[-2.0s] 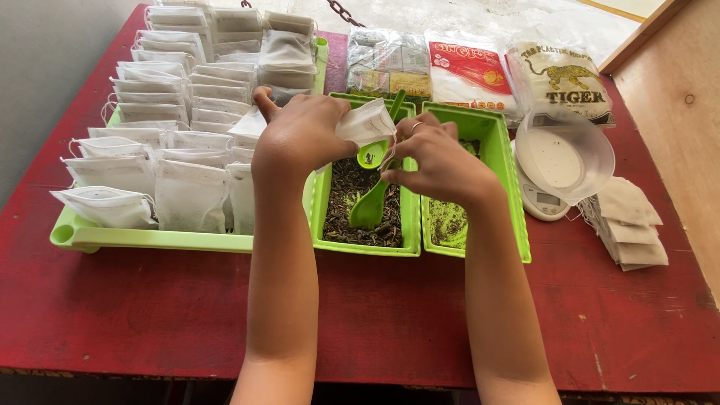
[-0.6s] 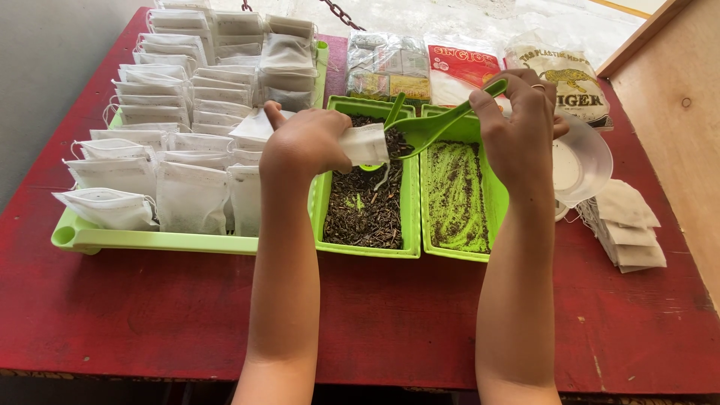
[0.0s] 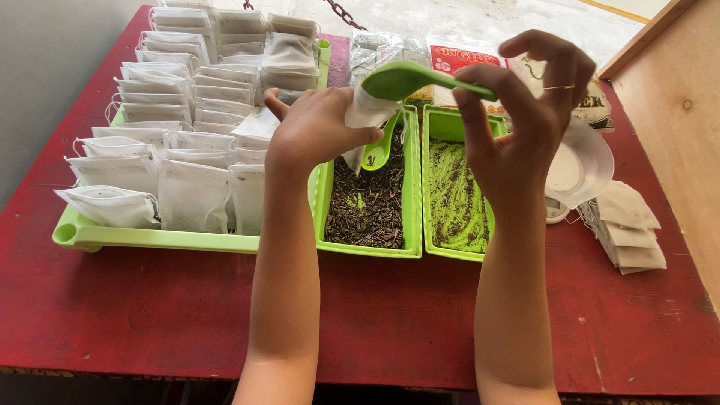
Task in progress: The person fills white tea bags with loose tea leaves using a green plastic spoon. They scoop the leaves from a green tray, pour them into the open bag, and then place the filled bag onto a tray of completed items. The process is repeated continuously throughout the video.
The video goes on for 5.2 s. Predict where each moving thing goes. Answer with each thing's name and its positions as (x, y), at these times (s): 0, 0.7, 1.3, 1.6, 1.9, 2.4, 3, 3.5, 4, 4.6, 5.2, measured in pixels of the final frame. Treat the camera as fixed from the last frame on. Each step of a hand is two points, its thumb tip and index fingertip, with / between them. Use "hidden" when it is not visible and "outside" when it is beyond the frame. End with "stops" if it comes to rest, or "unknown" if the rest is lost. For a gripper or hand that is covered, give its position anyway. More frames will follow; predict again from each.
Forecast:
green plastic spoon: (419, 79) (358, 169) (368, 195) (393, 181) (421, 149) (440, 106) (440, 101) (429, 80) (384, 181) (374, 183) (389, 192)
white drawstring tea bag: (367, 116) (334, 101) (344, 106) (348, 114) (351, 122) (375, 149) (377, 143) (376, 127) (368, 115) (368, 119) (368, 126)
left hand: (381, 133)/(364, 122) (341, 118)/(317, 116) (351, 121)/(323, 118) (347, 130)/(329, 119) (351, 140)/(331, 128) (381, 158)/(358, 154) (391, 151)/(362, 140) (391, 144)/(355, 123) (379, 97)/(351, 109) (382, 105)/(349, 107) (383, 142)/(350, 114)
right hand: (460, 82)/(459, 83) (361, 167)/(360, 160) (375, 168)/(378, 165) (408, 151)/(412, 153) (456, 119)/(460, 115) (491, 81)/(492, 87) (487, 79)/(487, 83) (469, 78)/(473, 79) (394, 153)/(404, 145) (390, 166)/(394, 165) (408, 166)/(416, 171)

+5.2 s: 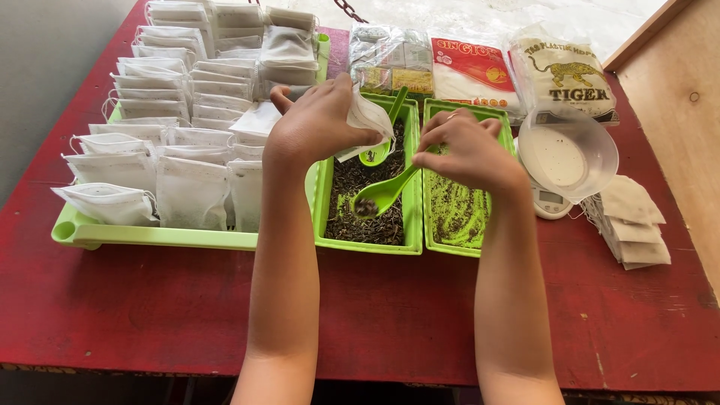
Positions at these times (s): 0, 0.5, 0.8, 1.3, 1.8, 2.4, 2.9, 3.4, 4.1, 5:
green plastic spoon: (389, 189) (450, 119) (449, 112) (447, 72) (382, 199) (372, 202) stops
white drawstring tea bag: (368, 121) (381, 146) (385, 138) (373, 117) (367, 88) (405, 84) (420, 69) (416, 64) (416, 72) (434, 73)
left hand: (383, 138)/(349, 109) (379, 157)/(364, 129) (391, 159)/(371, 131) (386, 130)/(351, 109) (385, 80)/(338, 52) (421, 105)/(380, 72) (400, 110)/(397, 115) (401, 129)/(390, 116) (425, 123)/(407, 108) (411, 111)/(411, 96)
right hand: (409, 161)/(417, 166) (498, 102)/(500, 109) (489, 94)/(494, 98) (495, 64)/(496, 73) (404, 180)/(415, 183) (406, 115)/(411, 104) (429, 102)/(429, 79) (423, 109)/(420, 96) (420, 117)/(419, 98) (428, 116)/(429, 105)

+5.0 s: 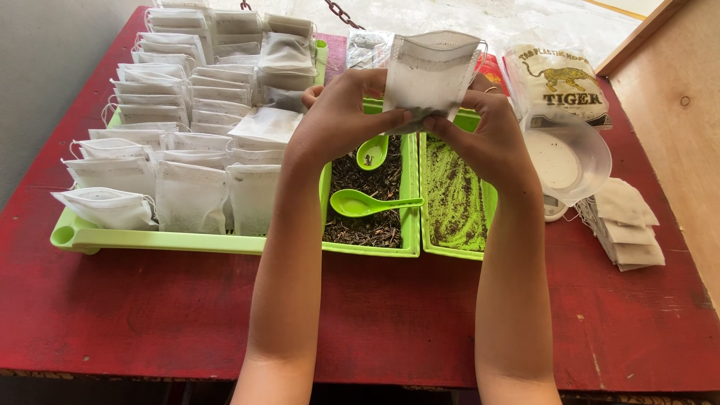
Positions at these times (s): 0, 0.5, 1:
white drawstring tea bag: (429, 79) (424, 87) (401, 97)
left hand: (407, 116)/(407, 100) (412, 101)/(404, 117) (390, 96)/(391, 98)
right hand: (423, 121)/(424, 110) (416, 127)/(422, 97) (401, 118)/(405, 107)

